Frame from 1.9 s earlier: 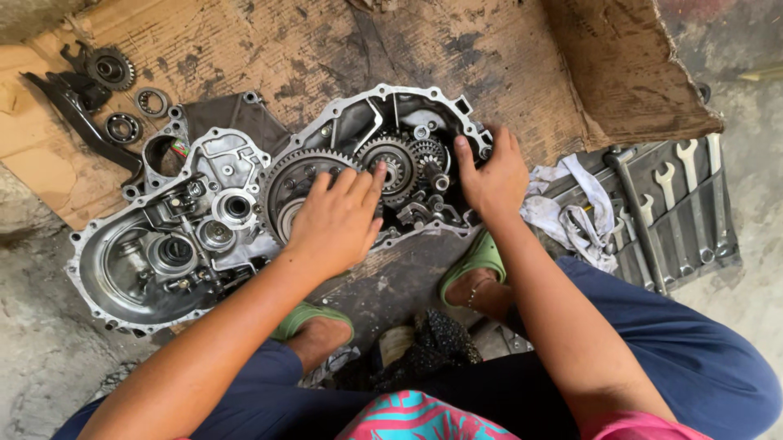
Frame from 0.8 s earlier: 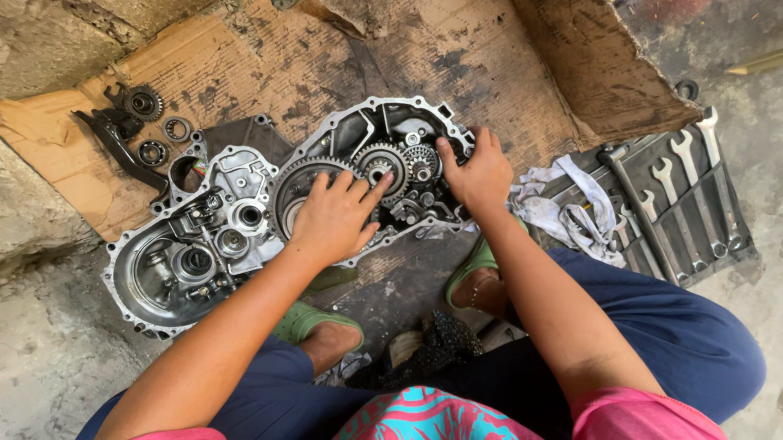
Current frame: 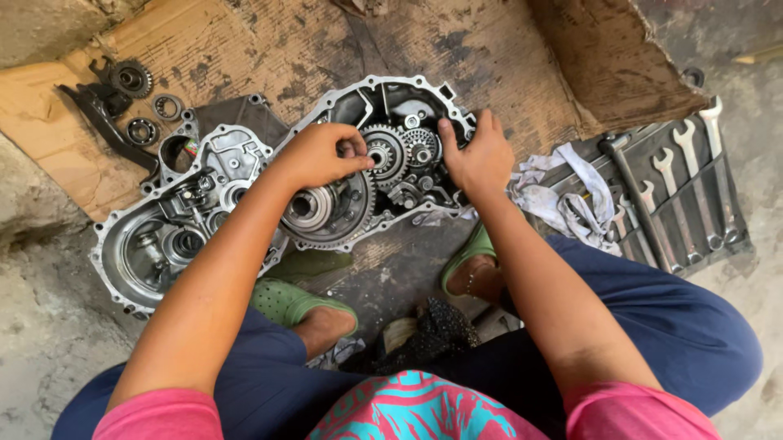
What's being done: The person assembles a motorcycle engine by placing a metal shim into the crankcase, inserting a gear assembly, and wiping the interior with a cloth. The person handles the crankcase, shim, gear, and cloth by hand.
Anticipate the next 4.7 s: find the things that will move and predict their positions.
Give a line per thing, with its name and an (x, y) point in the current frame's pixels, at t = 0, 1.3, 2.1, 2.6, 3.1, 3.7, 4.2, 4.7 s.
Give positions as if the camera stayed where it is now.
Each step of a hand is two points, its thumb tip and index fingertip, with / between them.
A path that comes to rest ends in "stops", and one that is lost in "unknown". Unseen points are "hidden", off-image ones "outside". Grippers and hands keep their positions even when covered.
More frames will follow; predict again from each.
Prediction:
small white wiping cloth: (580, 216) (587, 207) outside (611, 257) (333, 324) (329, 303) (350, 287) (354, 173)
left hand: (371, 167)/(358, 159) (322, 159)/(312, 169) (413, 141)/(392, 97) (528, 111)/(545, 79) (375, 201)/(373, 178) (349, 186)/(330, 172) (351, 257)/(352, 219) (349, 152)/(342, 135)
right hand: (443, 121)/(477, 121) (596, 195)/(604, 191) outside outside/(782, 26) (420, 185)/(384, 172) (371, 230)/(373, 182) (370, 217)/(363, 209) (426, 116)/(413, 115)

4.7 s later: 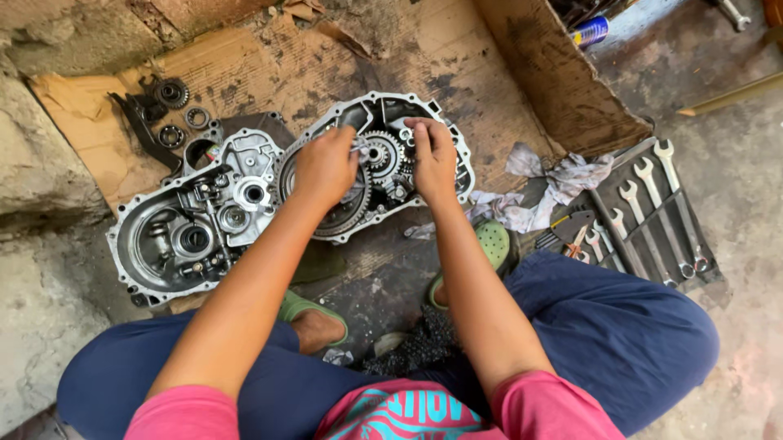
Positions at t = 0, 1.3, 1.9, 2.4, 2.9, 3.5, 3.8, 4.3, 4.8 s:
left hand: (355, 155)/(349, 141) (367, 180)/(370, 174) (370, 141)/(364, 134) (369, 149)/(357, 143) (371, 175)/(376, 168) (370, 143)/(367, 138) (361, 165)/(356, 166) (378, 163)/(378, 159) (376, 168)/(375, 164)
right hand: (419, 126)/(409, 127) (418, 126)/(393, 148) stops

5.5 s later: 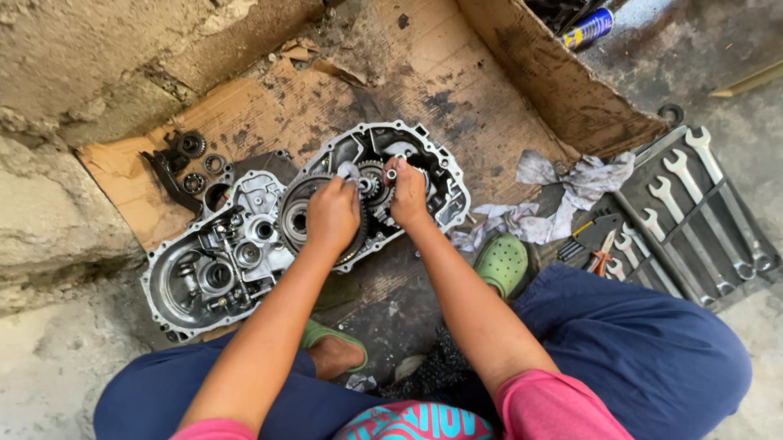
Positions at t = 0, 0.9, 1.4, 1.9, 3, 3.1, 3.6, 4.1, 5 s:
aluminium crankcase half with gears: (374, 194) (373, 194) (375, 196) (374, 194) (372, 191) (372, 193) (357, 197) stops
small white wiping cloth: (349, 174) (373, 167) (351, 173) (366, 189) (374, 166) (374, 177) (424, 159) (428, 147) (410, 167)
left hand: (357, 189)/(355, 185) (379, 167)/(372, 164) (379, 188)/(383, 181) (365, 182)/(355, 191) (376, 161)/(366, 164) (372, 158)/(361, 166) (423, 147)/(416, 133) (426, 149)/(421, 150) (327, 197)/(311, 177)
right hand: (402, 156)/(385, 178) (401, 153)/(385, 175) (400, 152)/(384, 175) (401, 152)/(384, 175) (410, 140)/(385, 162) (440, 130)/(408, 144) (444, 123)/(421, 117) (442, 134)/(409, 139) (392, 184)/(396, 162)

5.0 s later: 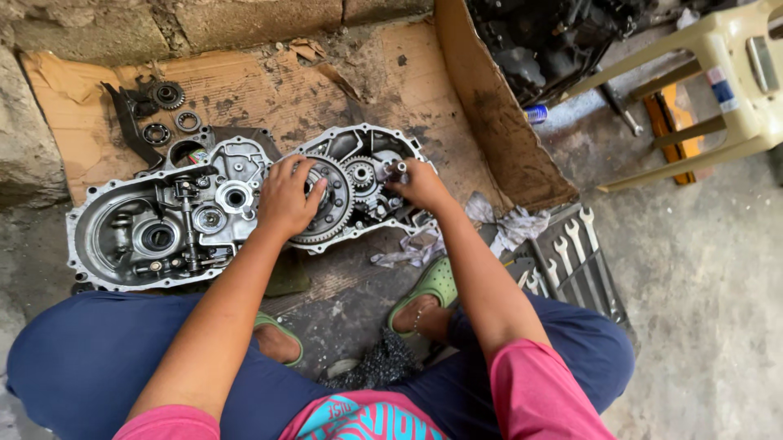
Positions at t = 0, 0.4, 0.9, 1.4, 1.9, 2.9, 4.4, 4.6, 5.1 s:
aluminium crankcase half with gears: (352, 187) (350, 187) (345, 186) (342, 187) (337, 191) (344, 186) (353, 187) stops
small white wiping cloth: (399, 175) (389, 182) (413, 179) (401, 182) (408, 171) (405, 158) (598, 224) hidden hidden
right hand: (380, 185)/(387, 168) (412, 171)/(403, 163) (404, 182)/(406, 167) (382, 187)/(401, 177) (407, 178)/(403, 164) (397, 163)/(393, 151) (609, 224)/(608, 205) (608, 217)/(608, 201) (486, 159)/(483, 150)

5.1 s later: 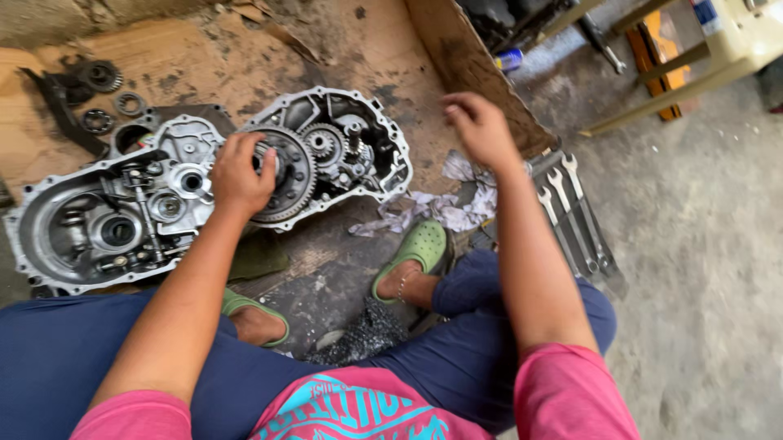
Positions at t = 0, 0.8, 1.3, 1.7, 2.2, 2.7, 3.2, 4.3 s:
left hand: (276, 149)/(261, 130) (243, 185)/(224, 213) (274, 182)/(249, 200) (294, 186)/(262, 185) (276, 167)/(262, 165) (298, 218)/(286, 218) (286, 197)/(274, 199) (274, 183)/(260, 180)
right hand: (450, 111)/(446, 102) (368, 137)/(385, 125) (377, 131)/(386, 122) (386, 139)/(390, 134) (396, 151)/(408, 150) (390, 141)/(394, 134) (400, 159)/(408, 156) (399, 177)/(409, 173)

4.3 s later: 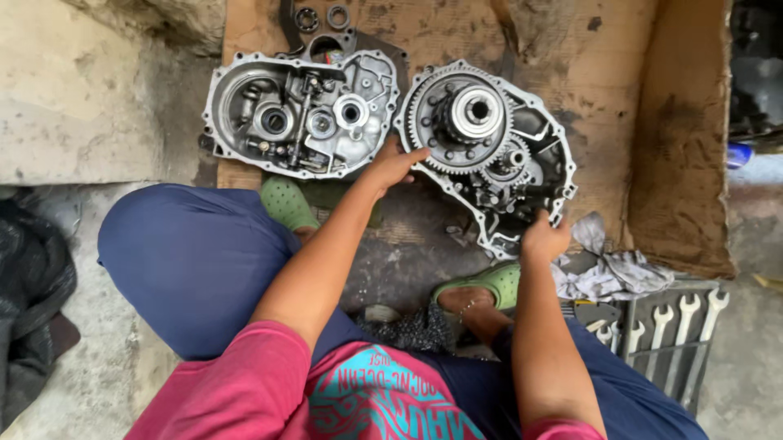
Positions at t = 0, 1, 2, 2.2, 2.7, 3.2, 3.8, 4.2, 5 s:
aluminium crankcase half with gears: (487, 150) (480, 161) stops
left hand: (430, 150)/(418, 138) (424, 187)/(408, 174) (425, 189)/(404, 172) (425, 189)/(404, 171) (396, 163)/(399, 164) (398, 134)/(380, 152) (403, 137)/(396, 149) (406, 133)/(390, 151) (401, 137)/(389, 140)
right hand: (543, 205)/(554, 206) (552, 190)/(561, 188) (552, 191)/(556, 187) (552, 190)/(557, 188) (555, 188)/(562, 187) (553, 198)/(568, 189) (557, 197)/(567, 191) (558, 192)/(568, 186) (554, 188)/(566, 180)

